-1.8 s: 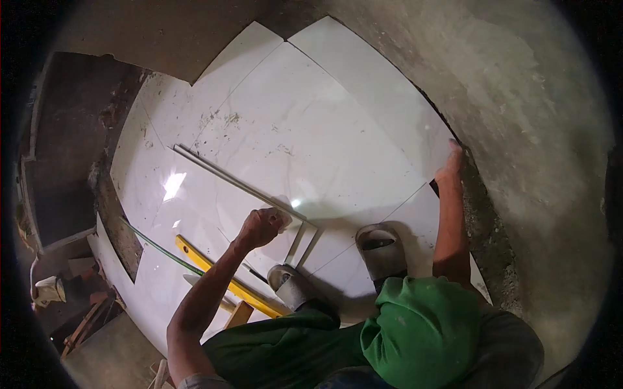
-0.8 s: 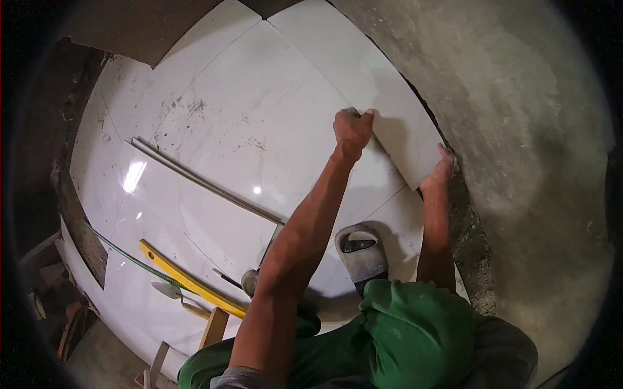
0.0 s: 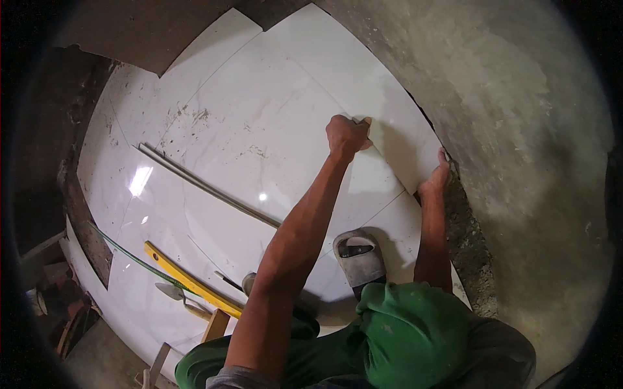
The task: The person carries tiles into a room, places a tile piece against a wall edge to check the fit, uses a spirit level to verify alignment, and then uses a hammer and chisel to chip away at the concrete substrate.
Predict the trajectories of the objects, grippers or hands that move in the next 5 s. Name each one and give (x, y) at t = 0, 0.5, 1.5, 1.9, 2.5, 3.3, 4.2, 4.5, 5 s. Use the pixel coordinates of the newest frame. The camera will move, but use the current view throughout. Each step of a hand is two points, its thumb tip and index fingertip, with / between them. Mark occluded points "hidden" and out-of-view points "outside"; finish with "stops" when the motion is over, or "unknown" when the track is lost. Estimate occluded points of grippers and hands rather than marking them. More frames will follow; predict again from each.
white cut tile piece: (366, 88) (363, 90) (363, 86) (368, 87) (379, 107) (390, 91) (384, 109) (370, 93) (370, 83)
left hand: (369, 120)/(363, 134) (364, 131)/(358, 128) (364, 119)/(355, 127) (364, 115)/(360, 129) (259, 184)/(255, 175) (221, 216)/(221, 219) (225, 211)/(222, 216) (228, 212)/(225, 221) (231, 212)/(230, 215)
right hand: (442, 148)/(432, 146) (442, 149)/(429, 150) (440, 144)/(427, 143) (441, 144)/(430, 145) (434, 139)/(425, 131) (448, 143)/(441, 136) (439, 143)/(433, 134) (440, 141)/(434, 136) (438, 139)/(429, 128)

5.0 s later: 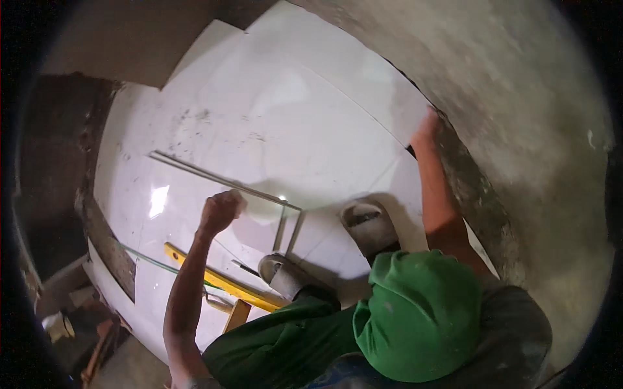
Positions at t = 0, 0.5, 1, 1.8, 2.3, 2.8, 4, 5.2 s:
white cut tile piece: (350, 64) (343, 69) (336, 63) (303, 117) (310, 119) (365, 137) stops
white cut tile piece: (200, 194) (200, 194) (200, 194) (200, 194) (200, 194) (220, 216) (225, 265) (349, 263)
left hand: (239, 201)/(238, 204) (246, 192)/(247, 192) (333, 78)/(334, 89) (308, 142)/(307, 147) (191, 199)/(183, 206) (209, 219)/(216, 229) (213, 267)/(227, 271) (322, 242)/(330, 241)
right hand: (425, 101)/(415, 94) (423, 104)/(419, 103) (422, 105)/(416, 103) (409, 144)/(400, 139) (389, 147)/(391, 157) (386, 168)/(395, 147) (386, 166)/(393, 145) (417, 247)/(405, 242)

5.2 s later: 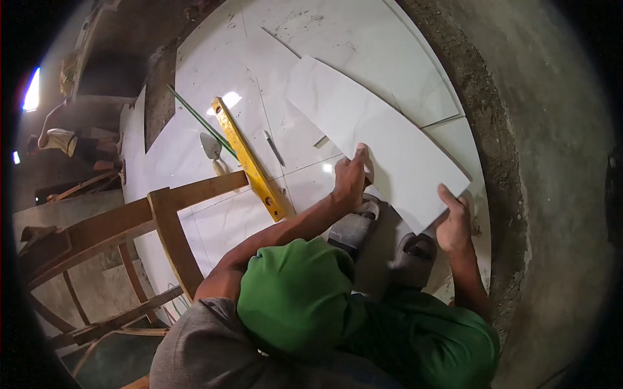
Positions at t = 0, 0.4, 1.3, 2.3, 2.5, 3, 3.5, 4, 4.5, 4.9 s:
white cut tile piece: (380, 141) (398, 150) (428, 97) (421, 90) stops
white cut tile piece: (282, 83) (282, 83) (282, 83) (298, 102) (304, 109) (318, 118) (399, 195) (442, 191) (496, 258) (501, 294)
left hand: (360, 142)/(366, 152) (343, 127)/(349, 134) (307, 98)/(277, 99) (320, 104)/(274, 110) (323, 109)/(279, 112) (308, 92)/(269, 93) (326, 85)/(321, 90) (314, 62)/(310, 62) (467, 120)/(456, 119) (507, 227)/(501, 221)
right hand: (446, 187)/(435, 182) (452, 227)/(447, 216) (456, 149)/(448, 154) (388, 187)/(401, 179) (339, 170)/(346, 180) (365, 173)/(363, 180) (455, 265)/(453, 268) (494, 258)/(486, 258) (496, 302)/(503, 299) (492, 344)/(494, 340)

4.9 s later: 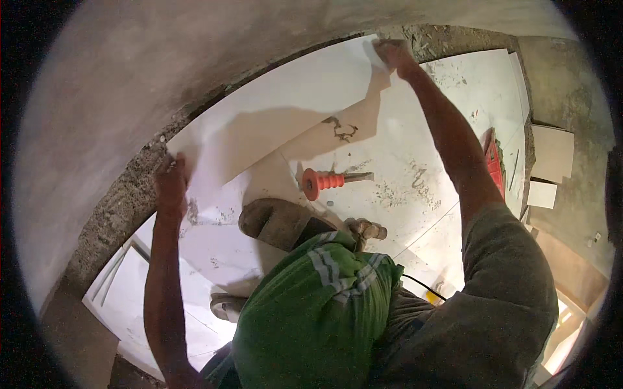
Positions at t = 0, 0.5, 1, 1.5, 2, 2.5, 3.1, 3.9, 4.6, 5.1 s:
white cut tile piece: (273, 109) (322, 72) (329, 67) (329, 72) (341, 66) (344, 66) (339, 64) (336, 70) stops
left hand: (182, 157)/(184, 158) (241, 97)/(238, 110) (248, 89)/(250, 98) (254, 88)/(251, 91) (262, 90)/(263, 88) (252, 103)/(251, 103) (239, 109)/(237, 108) (252, 104)/(253, 102) stops
right hand: (383, 48)/(377, 46) (408, 40)/(408, 33) (414, 39)/(414, 33) (421, 36)/(419, 34) (426, 41)/(428, 35) (430, 52)/(430, 53) (439, 56)/(429, 52) (417, 50)/(422, 51) (420, 46)/(422, 52) (423, 50)/(425, 52)

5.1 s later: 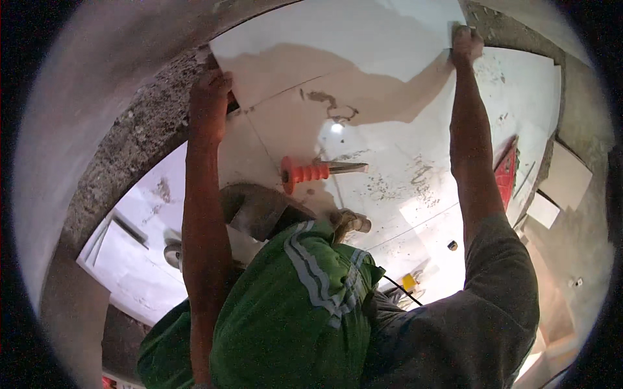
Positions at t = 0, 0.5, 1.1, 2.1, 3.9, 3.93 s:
white cut tile piece: (341, 35) (334, 34) (369, 26) (334, 26) (108, 260) (108, 260)
left hand: (229, 72)/(231, 72) (229, 60)/(232, 61) (217, 65)/(230, 58) (230, 67)/(234, 61) (121, 244)/(118, 242) (124, 246)/(122, 244)
right hand: (462, 27)/(464, 30) (455, 24)/(462, 31) (465, 28)/(469, 32) (459, 28)/(473, 27) (151, 148)/(143, 146) (148, 153)/(142, 151)

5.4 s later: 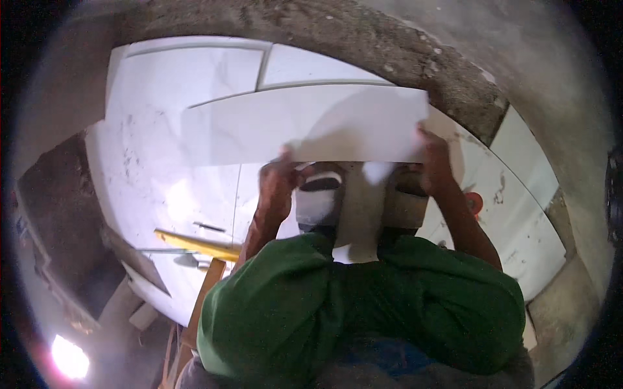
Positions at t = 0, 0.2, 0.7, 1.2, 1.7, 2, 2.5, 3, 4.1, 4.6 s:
white cut tile piece: (307, 123) (338, 129) (362, 130) (426, 70) (403, 57) (407, 58) (422, 58) (414, 61) (414, 59) (406, 53)
left hand: (288, 149)/(302, 159) (244, 149)/(244, 158) (231, 117)/(237, 124) (297, 15)/(291, 23) (292, 15)/(289, 18) (277, 16)/(272, 22) (290, 27)/(291, 21) (290, 19)/(292, 22) (287, 24)/(291, 16) (294, 20)/(292, 24)
right hand: (422, 132)/(412, 141) (457, 141)/(445, 146) (477, 153)/(468, 150) (499, 129)/(498, 137) (492, 126)/(497, 132) (492, 117)/(496, 125) (497, 126)/(500, 133) (496, 125)/(500, 135) (497, 129)/(500, 139) (496, 135)/(498, 139)

